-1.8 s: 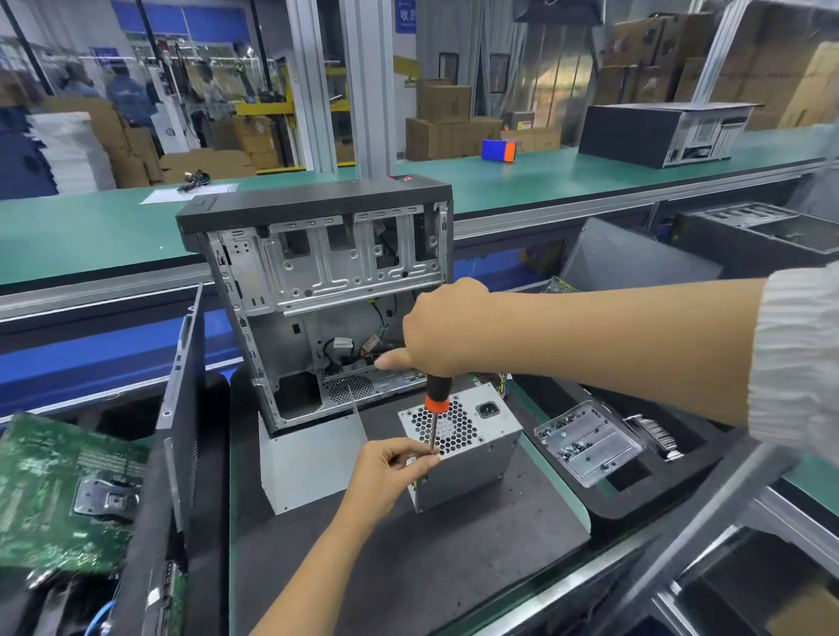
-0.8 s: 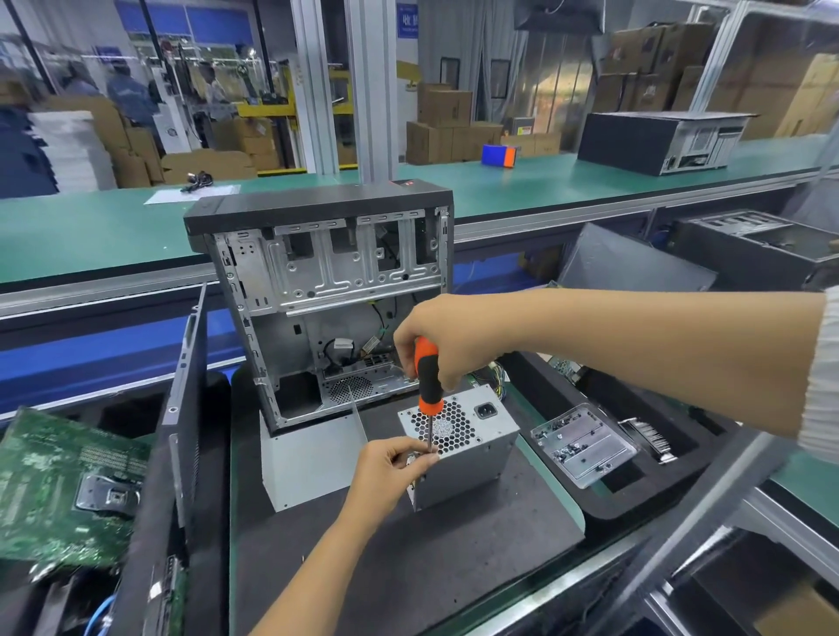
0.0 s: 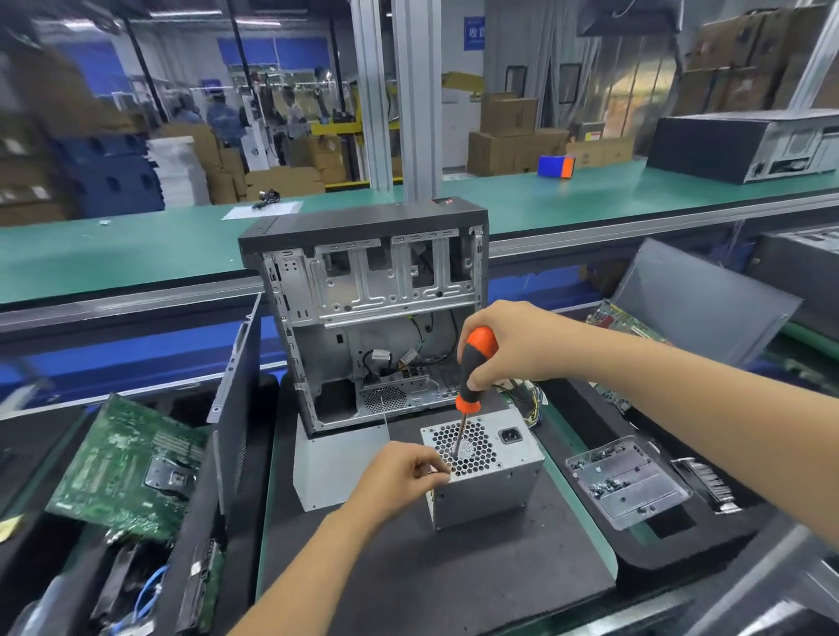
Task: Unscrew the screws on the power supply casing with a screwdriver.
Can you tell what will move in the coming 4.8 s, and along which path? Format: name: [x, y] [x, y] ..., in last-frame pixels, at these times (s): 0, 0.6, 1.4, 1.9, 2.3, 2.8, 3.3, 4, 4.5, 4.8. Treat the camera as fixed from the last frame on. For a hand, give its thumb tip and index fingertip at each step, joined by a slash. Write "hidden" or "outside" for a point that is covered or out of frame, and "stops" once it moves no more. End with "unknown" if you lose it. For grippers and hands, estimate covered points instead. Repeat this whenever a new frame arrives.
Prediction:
orange and black screwdriver: [469, 396] [484, 393] [527, 371] [533, 379] [533, 382] [537, 386] [539, 383] [525, 373] [512, 369] [511, 371]
left hand: [448, 474]/[447, 474] [449, 467]/[440, 463] [461, 407]/[454, 411] [479, 401]/[497, 404] [475, 408]/[496, 409] [477, 412]/[500, 412] [479, 413]/[503, 411] [504, 413]/[512, 412] stops
right hand: [465, 384]/[463, 356] [479, 372]/[485, 346] [520, 345]/[542, 334] [527, 361]/[538, 325] [526, 364]/[535, 328] [532, 367]/[544, 329] [531, 366]/[545, 337] [509, 355]/[525, 332] [473, 328]/[521, 326] [476, 337]/[518, 331]

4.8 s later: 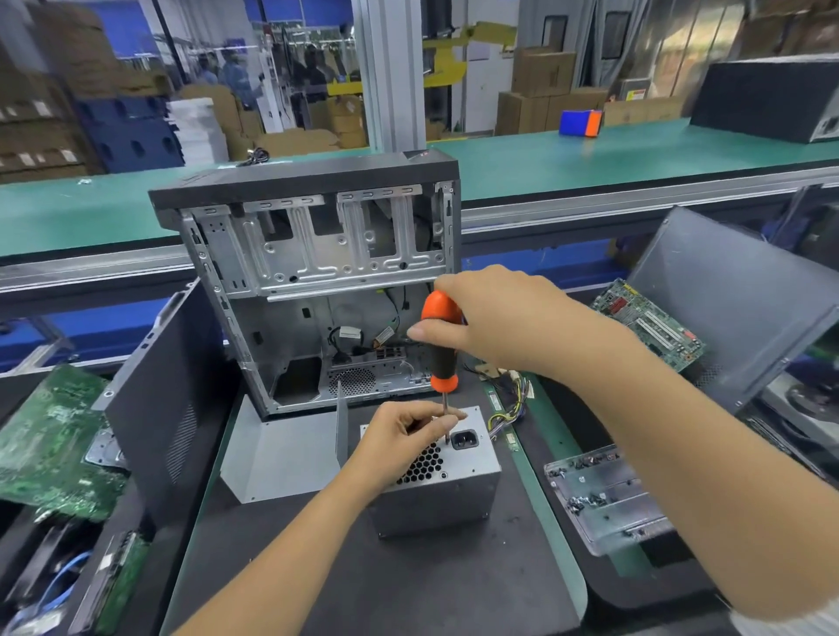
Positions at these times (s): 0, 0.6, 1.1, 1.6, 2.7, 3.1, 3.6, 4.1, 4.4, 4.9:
orange and black screwdriver: [443, 371] [454, 375] [445, 375] [460, 373] [434, 380] [438, 371] [436, 365] [438, 369] [441, 371] [445, 370]
left hand: [457, 413]/[468, 419] [455, 418]/[466, 424] [459, 417]/[460, 430] [460, 419]/[464, 432] [459, 421]/[471, 416] [456, 416]/[467, 433] [454, 413]/[466, 427] [455, 416]/[465, 433] stops
right hand: [401, 324]/[456, 318] [400, 330]/[474, 311] [433, 332]/[408, 334] [394, 306]/[486, 301] [437, 340]/[409, 334] [374, 314]/[458, 297] [386, 332]/[438, 304] [399, 354]/[420, 311] [412, 323]/[440, 309] [387, 316]/[468, 300]

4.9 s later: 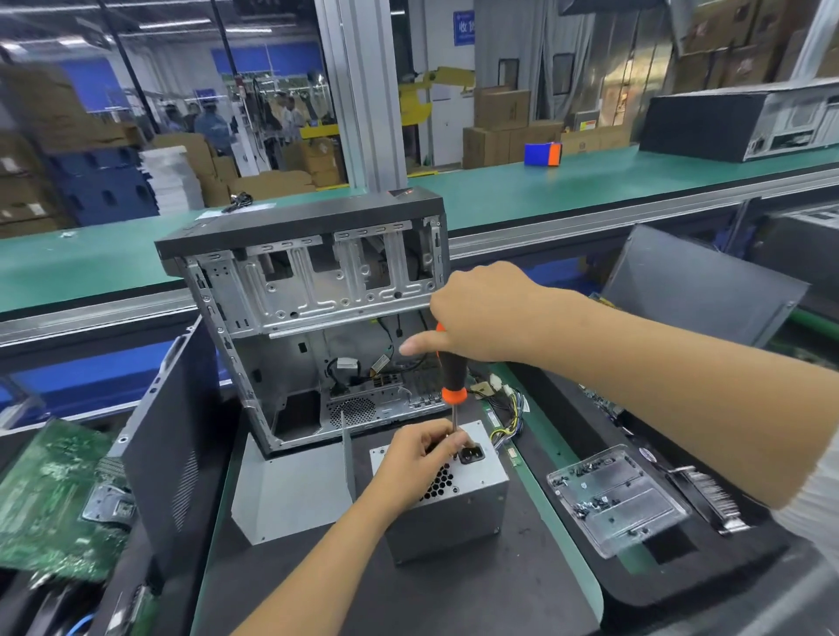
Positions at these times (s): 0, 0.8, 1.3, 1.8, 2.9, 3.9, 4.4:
orange and black screwdriver: [454, 386] [453, 383] [445, 387] [450, 389] [444, 372] [490, 374] [485, 374]
left hand: [465, 431]/[467, 450] [464, 431]/[466, 451] [465, 433]/[468, 452] [464, 430]/[466, 450] [446, 428]/[462, 428] [450, 447]/[450, 448] [457, 452]/[442, 447]
right hand: [396, 341]/[468, 321] [412, 343]/[455, 325] [381, 345]/[454, 330] [386, 373]/[434, 350] [442, 343]/[421, 345] [481, 340]/[469, 335] [476, 341]/[466, 336]

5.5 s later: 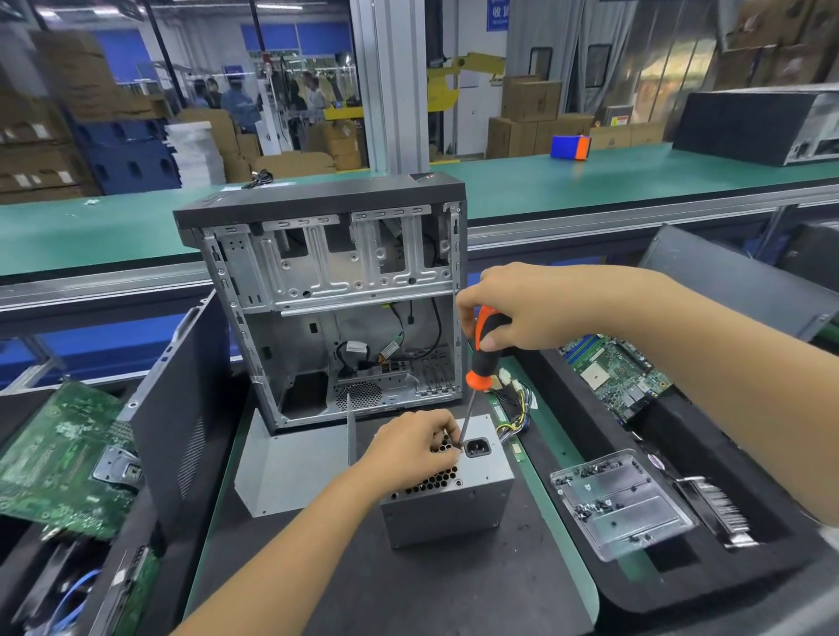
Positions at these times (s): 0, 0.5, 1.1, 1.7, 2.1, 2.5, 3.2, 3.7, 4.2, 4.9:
orange and black screwdriver: [480, 376] [481, 376] [481, 379] [479, 380] [477, 381] [461, 386] [467, 379] [460, 372] [472, 370] [500, 348]
left hand: [453, 450]/[455, 446] [452, 447]/[457, 445] [452, 447]/[457, 446] [452, 447]/[457, 447] [451, 447]/[456, 447] [468, 429]/[476, 434] [479, 428]/[482, 432] [470, 415]/[466, 418] [465, 437]/[464, 413] [451, 393]/[444, 413]
right hand: [476, 345]/[468, 337] [475, 346]/[467, 337] [475, 348]/[466, 339] [470, 348]/[460, 338] [468, 351]/[458, 341] [449, 359]/[430, 363] [396, 342]/[466, 331] [406, 359]/[453, 328] [462, 339]/[453, 338] [493, 313]/[491, 315]

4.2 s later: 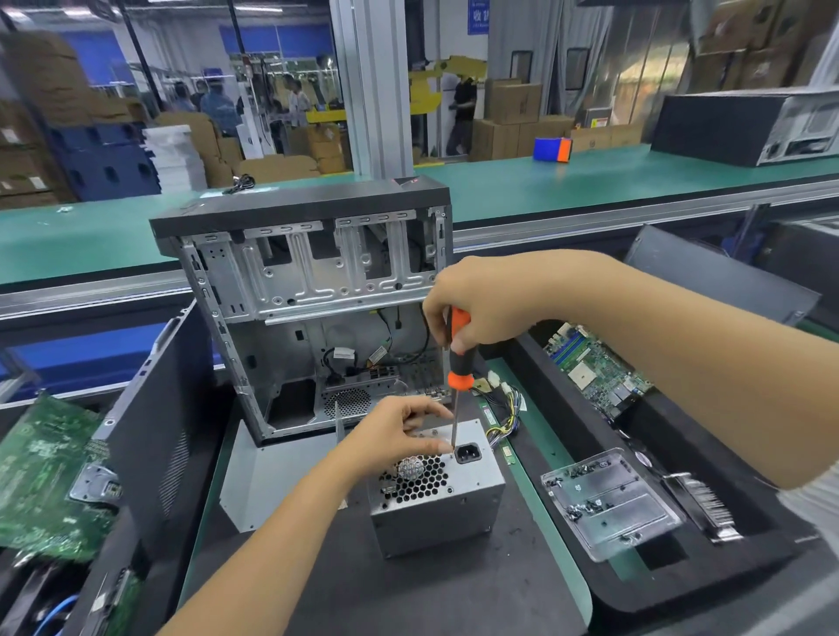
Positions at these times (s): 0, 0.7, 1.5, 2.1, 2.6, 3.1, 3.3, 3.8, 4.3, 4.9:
orange and black screwdriver: [460, 376] [487, 354] [502, 375] [502, 376] [493, 381] [482, 379] [485, 373] [485, 380] [490, 378] [495, 370]
left hand: [455, 443]/[453, 419] [440, 399]/[433, 419] [490, 421]/[496, 417] [493, 423]/[494, 421] [488, 420]/[495, 414] [490, 415]/[500, 412] [490, 418]/[501, 422] [489, 418]/[504, 416] [495, 414]/[508, 423] [502, 403]/[508, 415]
right hand: [449, 346]/[441, 344] [480, 319]/[478, 321] [489, 342]/[486, 340] [488, 344]/[485, 344] [465, 355]/[480, 345] [489, 351]/[475, 372] [437, 362]/[456, 337] [494, 357]/[469, 367] [459, 341]/[504, 337] [465, 332]/[508, 324]

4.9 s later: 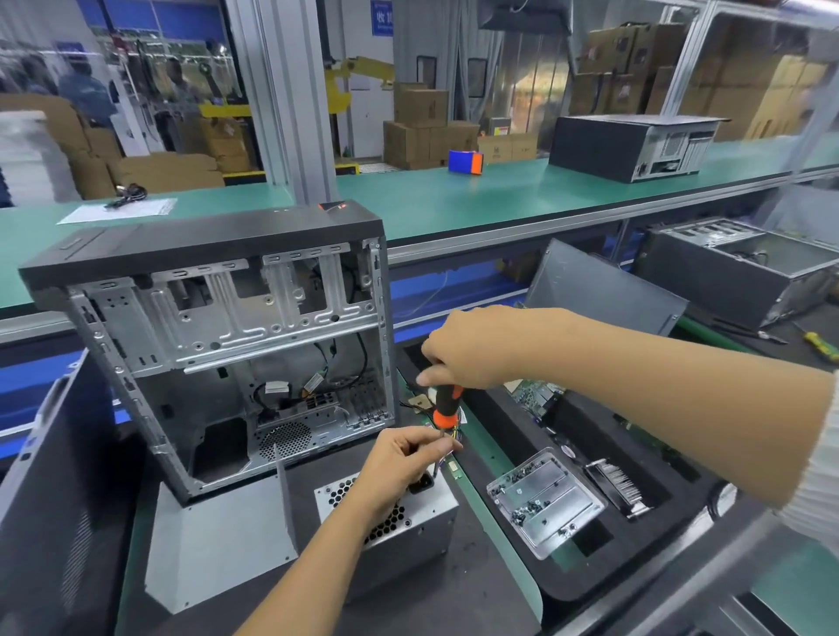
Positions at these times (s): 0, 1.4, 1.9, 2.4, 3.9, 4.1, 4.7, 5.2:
right hand: [416, 375]/[455, 363] [437, 417]/[441, 360] [423, 416]/[425, 359] [416, 412]/[430, 357] [385, 376]/[451, 355] [434, 384]/[432, 369] [403, 387]/[440, 350] [411, 377]/[434, 359]

